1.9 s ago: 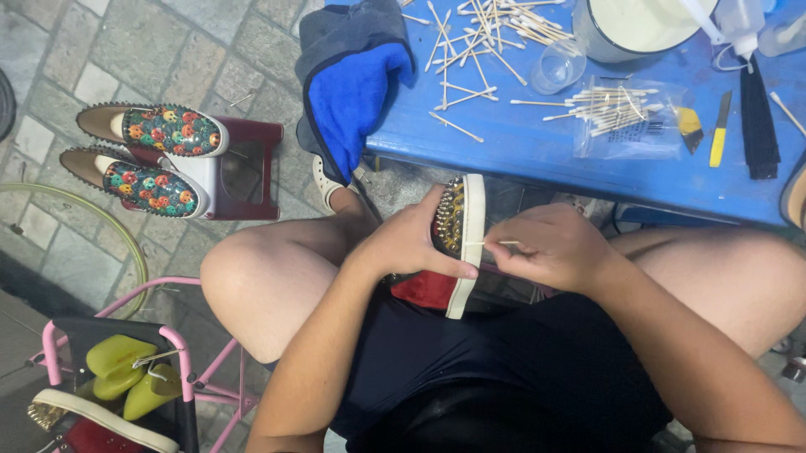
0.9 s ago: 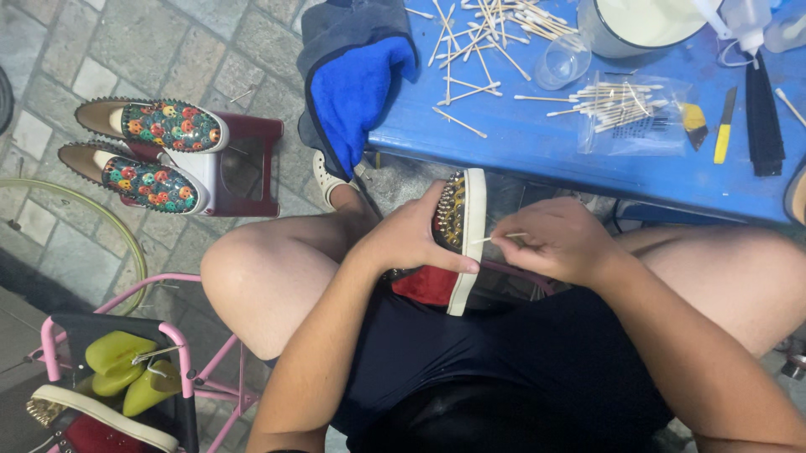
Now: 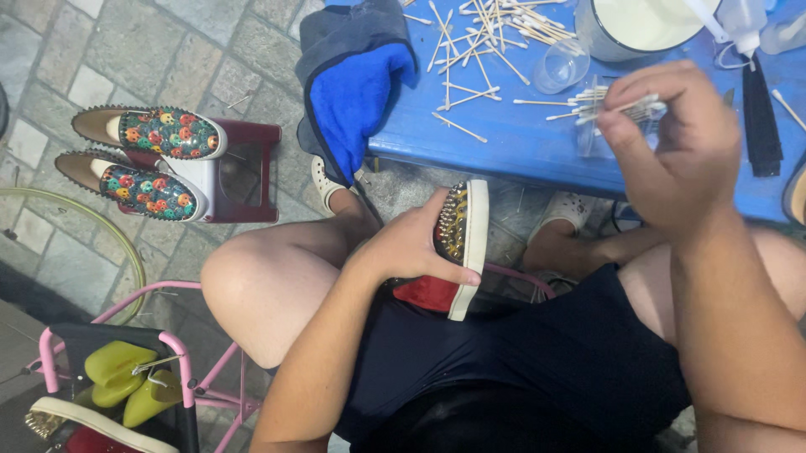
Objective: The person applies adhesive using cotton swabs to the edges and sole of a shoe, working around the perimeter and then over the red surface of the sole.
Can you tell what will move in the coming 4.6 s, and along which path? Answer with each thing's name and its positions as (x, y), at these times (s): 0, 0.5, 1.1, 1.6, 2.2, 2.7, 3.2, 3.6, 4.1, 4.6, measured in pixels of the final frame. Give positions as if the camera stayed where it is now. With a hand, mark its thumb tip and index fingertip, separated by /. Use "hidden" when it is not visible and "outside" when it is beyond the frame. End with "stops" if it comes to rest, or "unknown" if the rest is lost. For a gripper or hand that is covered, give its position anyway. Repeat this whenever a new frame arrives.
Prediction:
spiked sneaker with red sole: (453, 252) (449, 250) (449, 249) (448, 248) (445, 248) (444, 247) (447, 242) (443, 247) (444, 247) (449, 232)
wooden cotton swab: (617, 109) (566, 63) (533, 191) (497, 238) (481, 244) (484, 240) (491, 232) (482, 246) (482, 245) (501, 225)
clear plastic bag of cotton swabs: (594, 116) (594, 116) (637, 69) (648, 86) stops
left hand: (471, 284)/(450, 193) (468, 283)/(451, 199) (466, 279)/(451, 192) (466, 277)/(451, 191) (461, 273)/(444, 188) (462, 272)/(449, 188) (464, 268)/(451, 186) (460, 270)/(441, 181) (459, 268)/(444, 191) (463, 258)/(449, 192)
right hand: (609, 119)/(622, 114) (580, 73)/(586, 69) (542, 199)/(544, 191) (503, 248)/(505, 237) (490, 253)/(489, 245) (488, 251)/(487, 242) (492, 246)/(491, 235) (483, 256)/(480, 244) (483, 253)/(480, 242) (492, 224)/(492, 216)

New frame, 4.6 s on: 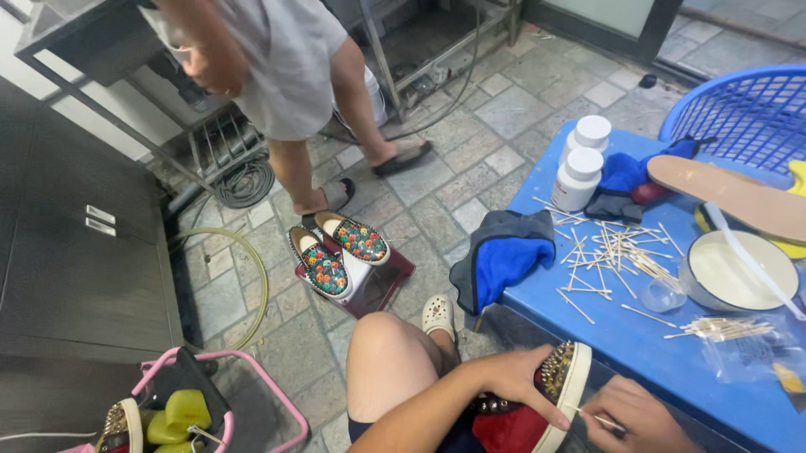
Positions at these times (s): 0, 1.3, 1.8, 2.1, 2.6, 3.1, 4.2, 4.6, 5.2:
spiked sneaker with red sole: (544, 403) (549, 419) (554, 419) (554, 416) (557, 419) (555, 419) (548, 411) stops
wooden cotton swab: (594, 418) (606, 425) (611, 423) (617, 421) (653, 358) (689, 298) (606, 412) (609, 410) (605, 426)
left hand: (557, 428)/(549, 371) (570, 439)/(564, 366) (575, 438)/(568, 366) (574, 439)/(569, 366) (579, 449)/(569, 369) (574, 447)/(567, 366) (568, 439)/(564, 367) stops
right hand: (585, 414)/(588, 406) (601, 426)/(606, 420) (601, 425)/(607, 418) (607, 422)/(612, 417) (702, 315)/(706, 309) (700, 309)/(704, 301) (608, 425)/(611, 414) (605, 415)/(609, 404) (600, 427)/(604, 415)

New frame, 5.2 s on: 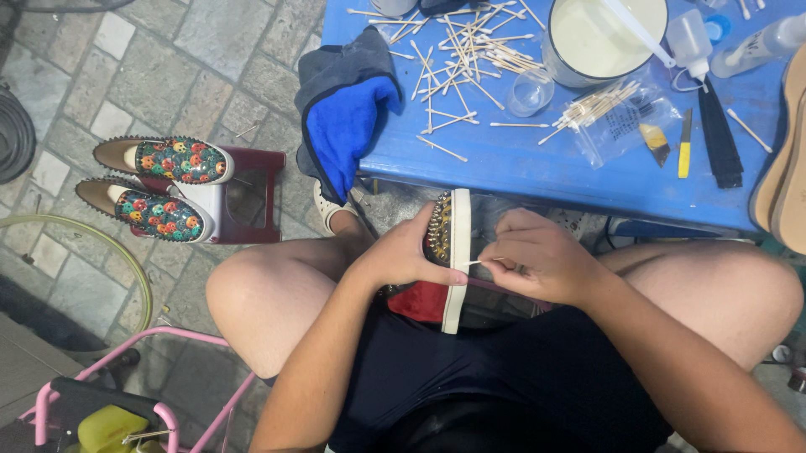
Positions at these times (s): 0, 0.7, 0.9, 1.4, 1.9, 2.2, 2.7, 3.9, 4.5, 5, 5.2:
wooden cotton swab: (485, 262) (484, 249) (483, 249) (480, 247) (482, 256) (480, 262) (482, 249) (536, 139) (516, 182) (501, 214) (484, 253)
right hand: (482, 263)/(481, 253) (488, 258)/(488, 250) (487, 258)/(487, 249) (486, 256)/(485, 250) (484, 259)/(485, 251) (483, 266)/(483, 255) (485, 256)/(484, 247) (557, 152)/(552, 143) (531, 99)/(532, 90) (524, 222)/(506, 203) (493, 257)/(486, 244)

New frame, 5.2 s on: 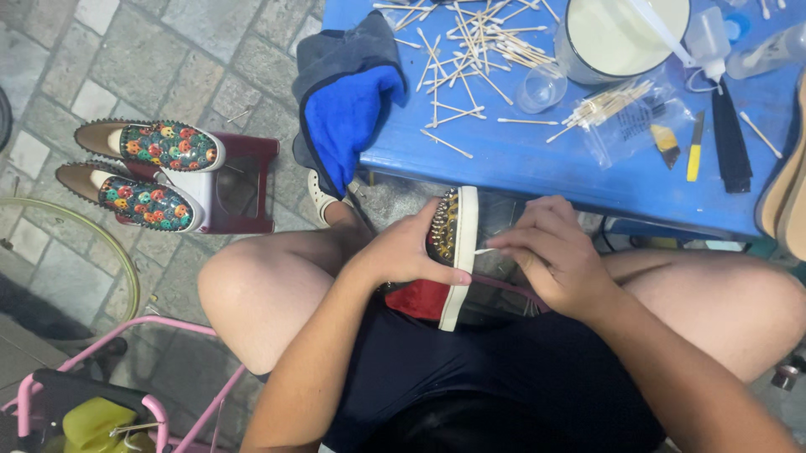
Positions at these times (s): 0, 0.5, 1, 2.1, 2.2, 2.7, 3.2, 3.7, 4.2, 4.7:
right hand: (502, 254)/(495, 241) (489, 260)/(487, 247) (489, 263)/(488, 253) (492, 254)/(493, 244) (493, 257)/(492, 246) (491, 251)/(491, 243) (487, 258)/(489, 250) stops

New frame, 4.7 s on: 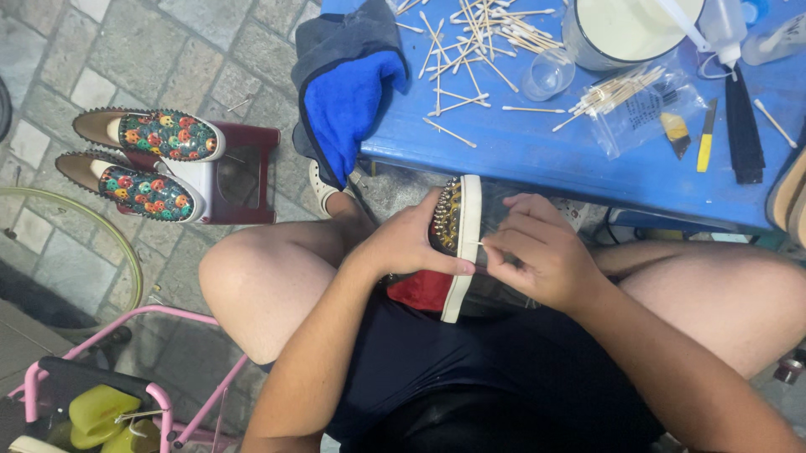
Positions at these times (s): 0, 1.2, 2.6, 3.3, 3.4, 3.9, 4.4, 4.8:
wooden cotton swab: (486, 243) (499, 242) (518, 199) (494, 236) (495, 233) (495, 237) (496, 224) (493, 247)
right hand: (486, 253)/(491, 248) (497, 241)/(502, 233) (522, 208)/(520, 197) (497, 244)/(496, 232) (495, 239)/(495, 228) (494, 247)/(495, 241) (498, 230)/(497, 220) (491, 250)/(495, 247)

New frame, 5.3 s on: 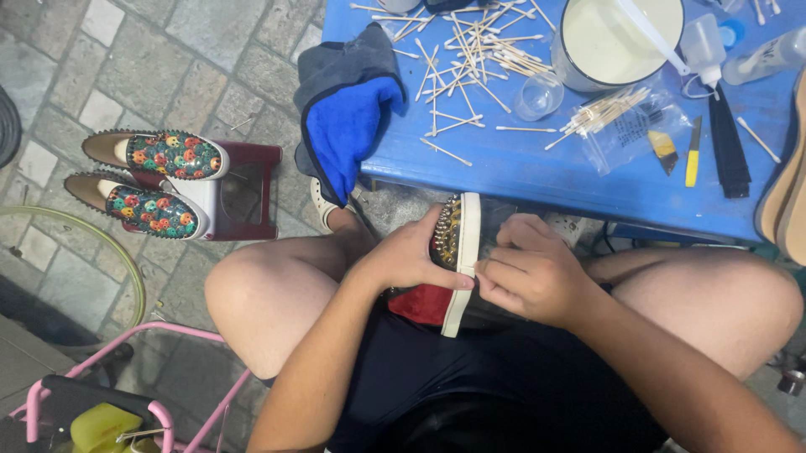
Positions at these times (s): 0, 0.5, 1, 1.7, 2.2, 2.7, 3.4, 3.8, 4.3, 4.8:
spiked sneaker with red sole: (447, 266) (447, 266) (446, 266) (447, 266) (448, 266) (449, 269) (454, 269) (460, 268) (444, 263) (444, 287)
wooden cotton swab: (479, 267) (486, 269) (485, 267) (485, 259) (482, 263) (492, 251) hidden hidden hidden hidden
wooden cotton swab: (558, 141) (558, 141) (558, 141) (558, 141) (558, 141) (558, 141) (558, 141) (571, 134) (578, 147) (576, 147)
left hand: (467, 290)/(449, 210) (467, 290)/(447, 210) (467, 290)/(452, 210) (468, 289)/(453, 211) (466, 290)/(450, 212) (466, 294)/(452, 215) (470, 320)/(459, 215) (475, 318)/(461, 210) (447, 304)/(444, 208) (399, 287)/(454, 216)
right hand: (479, 277)/(485, 273) (488, 276)/(497, 271) (494, 271)/(496, 267) (491, 263)/(494, 256) (482, 280)/(484, 264) (496, 256)/(499, 251) (565, 125)/(567, 105) (583, 141)/(575, 133) (580, 143)/(587, 141) (576, 147)/(584, 143)

